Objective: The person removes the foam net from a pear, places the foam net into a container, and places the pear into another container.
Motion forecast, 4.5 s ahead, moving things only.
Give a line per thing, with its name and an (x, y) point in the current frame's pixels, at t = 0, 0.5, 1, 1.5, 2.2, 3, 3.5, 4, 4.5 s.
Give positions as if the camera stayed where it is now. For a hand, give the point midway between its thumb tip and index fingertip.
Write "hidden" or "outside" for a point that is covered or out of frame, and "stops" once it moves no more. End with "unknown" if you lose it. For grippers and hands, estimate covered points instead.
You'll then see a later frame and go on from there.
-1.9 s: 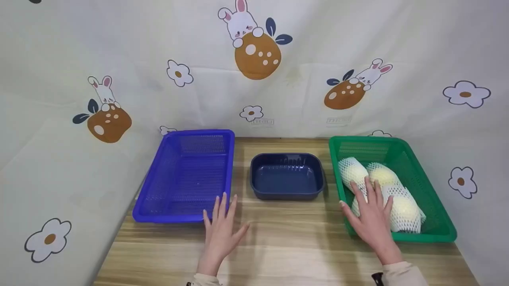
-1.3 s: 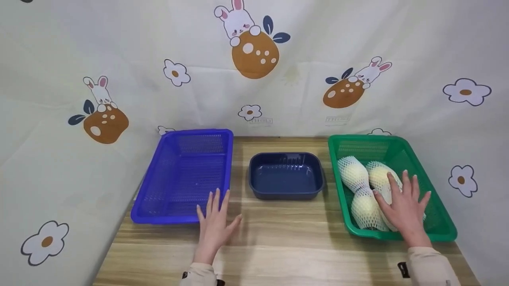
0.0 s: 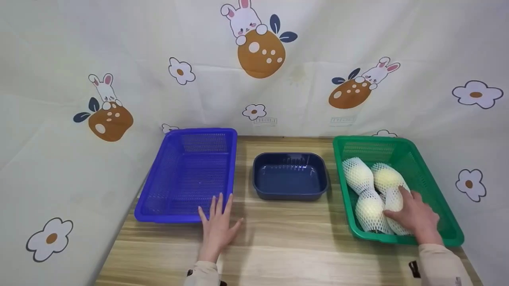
yellow pear: (402, 208) (383, 182) (298, 226) (295, 236) (292, 228) stops
white foam net: (396, 205) (382, 179) (293, 225) (291, 236) (289, 228) (290, 224) (291, 223) (294, 223) (297, 224)
left hand: (234, 209) (235, 209) (234, 209) (234, 210) (259, 212) (278, 222) (281, 221) stops
right hand: (387, 203) (373, 178) (289, 230) (286, 242) (292, 235) (289, 230) (292, 230) (295, 228) (297, 227)

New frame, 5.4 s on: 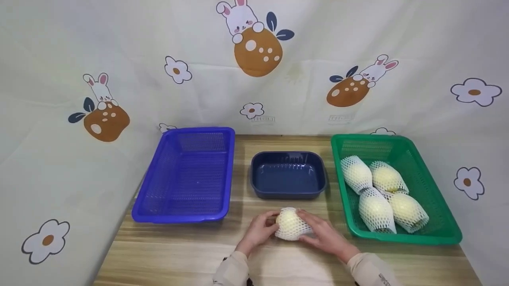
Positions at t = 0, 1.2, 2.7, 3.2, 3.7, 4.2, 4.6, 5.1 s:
yellow pear: (289, 224) (275, 213) (206, 197) (208, 200) (208, 200) (208, 200) (205, 200) (202, 202)
white foam net: (293, 224) (296, 209) (292, 159) (289, 172) (291, 177) (291, 180) (293, 180) (300, 181)
left hand: (277, 221) (274, 214) (204, 197) (205, 200) (206, 202) (206, 201) (204, 200) (214, 179)
right hand: (295, 228) (304, 207) (294, 162) (290, 173) (282, 180) (284, 181) (289, 169) (309, 153)

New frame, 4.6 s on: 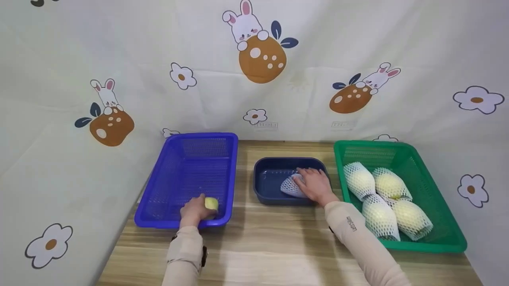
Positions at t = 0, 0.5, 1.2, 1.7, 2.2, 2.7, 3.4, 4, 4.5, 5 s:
yellow pear: (379, 216) (379, 216) (379, 216) (380, 219) (376, 217) (376, 210) (363, 191) (299, 219) (288, 230) (290, 232)
white foam net: (381, 218) (381, 218) (381, 218) (380, 225) (375, 220) (373, 209) (363, 195) (294, 217) (284, 228) (286, 230)
left hand: (207, 205) (217, 185) (236, 196) (237, 197) unknown
right hand: (292, 175) (313, 159) (360, 190) (365, 214) (367, 216) (366, 206) (355, 189) (294, 222) (285, 233) (287, 235)

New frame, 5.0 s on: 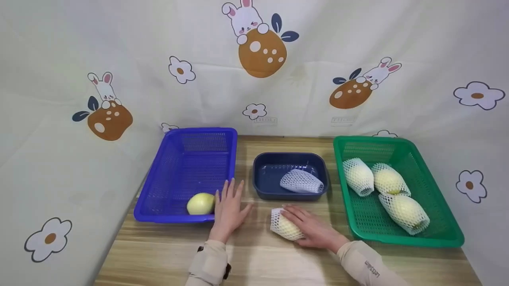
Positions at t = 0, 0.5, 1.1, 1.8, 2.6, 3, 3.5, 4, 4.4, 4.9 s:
yellow pear: (289, 226) (290, 222) (291, 222) (293, 222) (288, 224) (287, 223) (285, 223) (278, 214) (256, 201) (200, 184)
white foam net: (285, 224) (288, 221) (292, 222) (296, 222) (291, 222) (293, 222) (294, 223) (298, 218) (299, 189) (305, 159)
left hand: (245, 194) (272, 207) (284, 219) (287, 220) (274, 218) (283, 223) (282, 223) (276, 216) (253, 200) (197, 184)
right hand: (286, 229) (290, 225) (293, 227) (296, 226) (294, 226) (294, 226) (300, 225) (307, 218) (311, 191) (314, 163)

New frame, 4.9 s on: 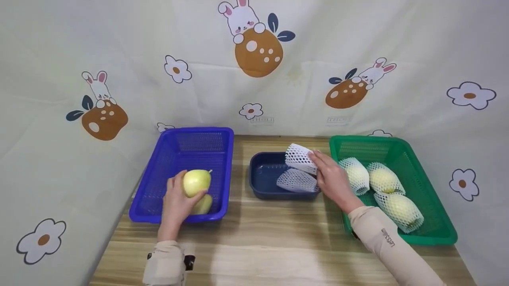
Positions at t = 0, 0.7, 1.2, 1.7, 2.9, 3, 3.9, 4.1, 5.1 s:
yellow pear: (196, 184) (170, 195) (172, 197) (172, 199) (173, 201) (172, 201) (168, 203) stops
white foam net: (301, 158) (290, 152) (285, 166) (288, 177) (289, 178) stops
left hand: (193, 183) (166, 195) (167, 198) (168, 200) (170, 201) (170, 200) (217, 193) (222, 197) (223, 199)
right hand: (311, 162) (295, 156) (288, 172) (281, 183) (282, 189) (283, 185) (356, 173) (377, 183) (386, 197)

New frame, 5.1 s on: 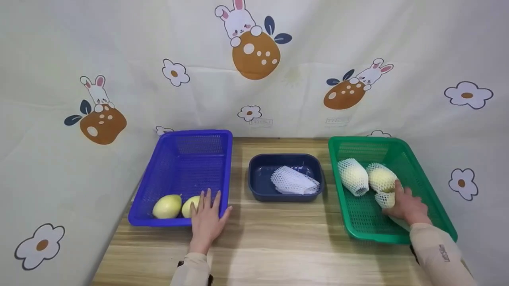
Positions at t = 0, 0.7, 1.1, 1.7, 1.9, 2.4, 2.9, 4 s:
yellow pear: (399, 208) (343, 174) (289, 212) (283, 225) (283, 226) (283, 226) (281, 227) (285, 231)
white foam net: (391, 205) (337, 169) (283, 211) (278, 225) (278, 225) (279, 226) (280, 227) (289, 231)
right hand: (386, 197) (337, 175) (286, 218) (279, 231) (278, 230) (284, 230) (285, 231) (291, 234)

